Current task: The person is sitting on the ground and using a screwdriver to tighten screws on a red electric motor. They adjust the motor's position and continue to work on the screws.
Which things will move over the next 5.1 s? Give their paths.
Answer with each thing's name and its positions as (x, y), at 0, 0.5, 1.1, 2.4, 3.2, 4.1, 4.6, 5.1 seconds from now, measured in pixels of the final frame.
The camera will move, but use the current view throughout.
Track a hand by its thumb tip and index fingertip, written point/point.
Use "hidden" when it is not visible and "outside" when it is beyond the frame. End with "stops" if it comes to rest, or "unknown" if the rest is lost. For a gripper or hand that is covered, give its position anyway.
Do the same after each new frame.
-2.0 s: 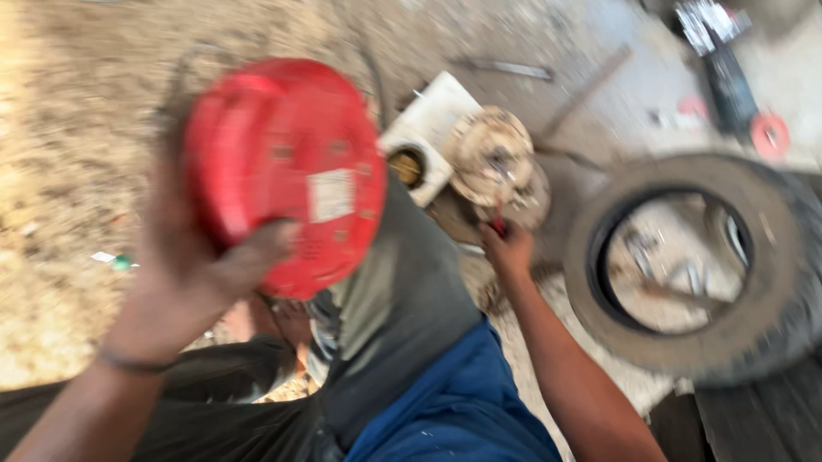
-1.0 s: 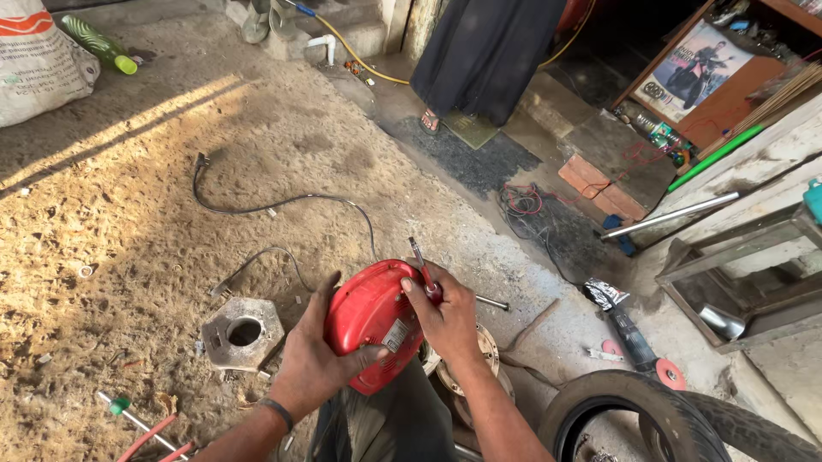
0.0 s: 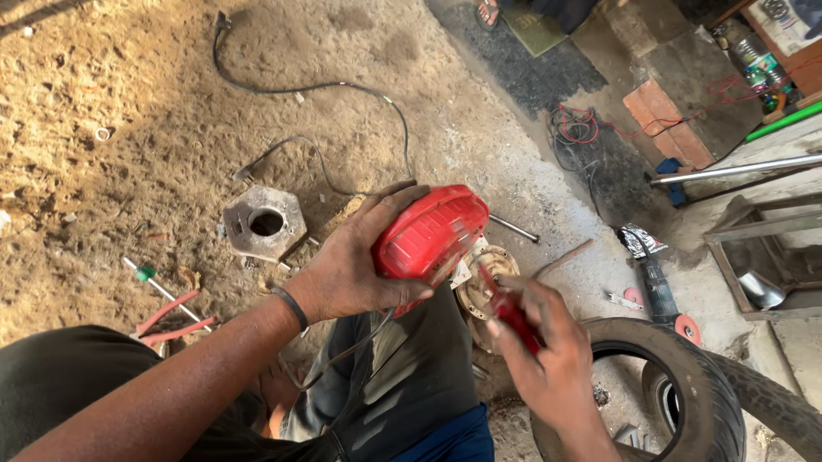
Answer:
red round motor housing: (432, 240) (446, 237) (446, 235) (449, 235) (450, 232) (450, 229) (449, 227) (443, 227)
red-handled screwdriver: (503, 305) (472, 323) (466, 321) (476, 295) (482, 314) (488, 307) (468, 292) (491, 312)
left hand: (428, 301)/(422, 186) (434, 304)/(434, 190) (435, 306)/(432, 189) (444, 302)/(434, 190) (441, 293)/(431, 187) (445, 288)/(426, 183) (450, 287)/(423, 183) (441, 282)/(415, 179)
right hand: (494, 319)/(513, 278) (484, 351)/(469, 307) (480, 351)/(466, 310) (493, 332)/(479, 303) (494, 340)/(480, 300) (494, 333)/(481, 294) (486, 339)/(470, 295) (505, 339)/(490, 298)

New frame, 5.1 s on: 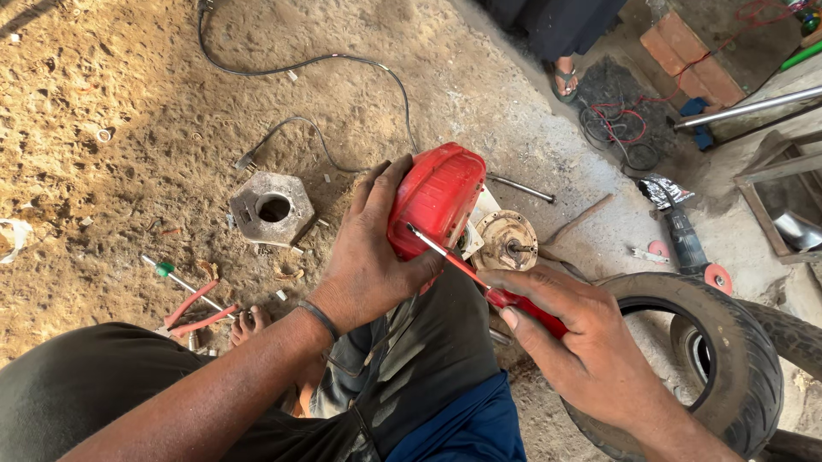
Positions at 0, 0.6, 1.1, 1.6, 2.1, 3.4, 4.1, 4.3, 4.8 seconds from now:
red-handled screwdriver: (491, 290) (486, 291) (485, 276) (494, 273) (472, 279) (481, 275) (486, 284) (484, 285) (478, 278)
right hand: (508, 316)/(489, 275) (505, 315)/(484, 276) (509, 311)/(483, 270) (509, 298)/(491, 266) (498, 329)/(479, 284) (495, 303)/(482, 274) (490, 306)/(481, 279) (486, 306)/(477, 280) (495, 318)/(467, 268)

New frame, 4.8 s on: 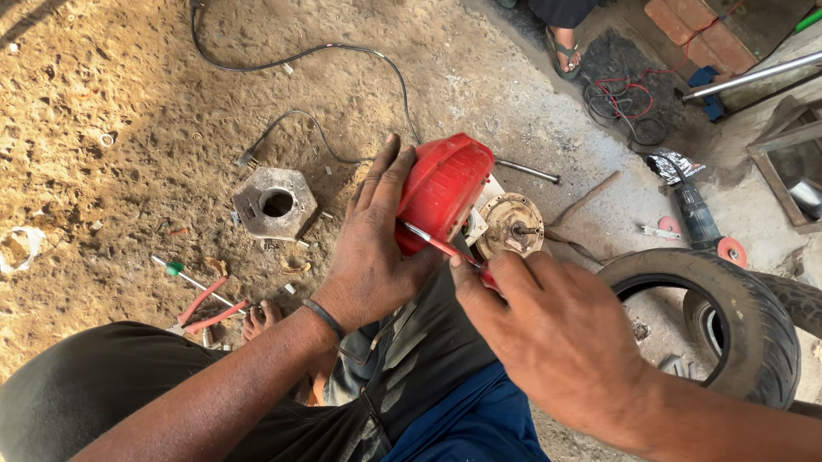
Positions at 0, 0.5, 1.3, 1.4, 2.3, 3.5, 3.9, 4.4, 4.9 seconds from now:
red round motor housing: (443, 194) (441, 195) (439, 192) (439, 191) (434, 199) (431, 194) (424, 176) (429, 181) (419, 191)
red-handled screwdriver: (475, 267) (480, 263) (486, 271) (485, 270) (473, 264) (472, 251) (479, 206) (467, 227) (493, 245)
left hand: (451, 250)/(402, 143) (448, 248)/(404, 147) (446, 252)/(404, 147) (443, 252)/(402, 149) (437, 243)/(396, 141) (443, 250)/(408, 143) (438, 216)/(397, 119) (434, 230)/(398, 134) (434, 224)/(384, 132)
right hand: (494, 308)/(463, 258) (488, 288)/(473, 255) (499, 292)/(482, 259) (497, 292)/(481, 259) (483, 283)/(469, 253) (496, 282)/(474, 241) (524, 229)/(521, 196) (502, 213)/(505, 204) (543, 263)/(535, 243)

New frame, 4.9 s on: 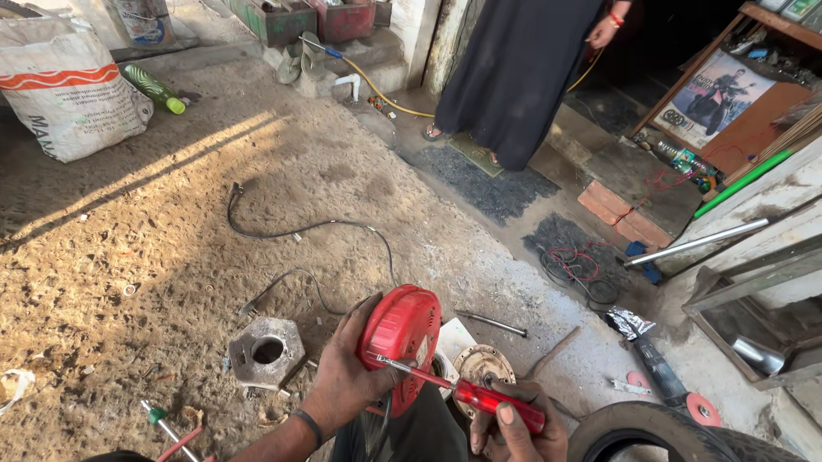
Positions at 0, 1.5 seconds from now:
red-handled screwdriver: (462, 390) (456, 365)
right hand: (504, 407)/(497, 389) (488, 383)/(493, 366)

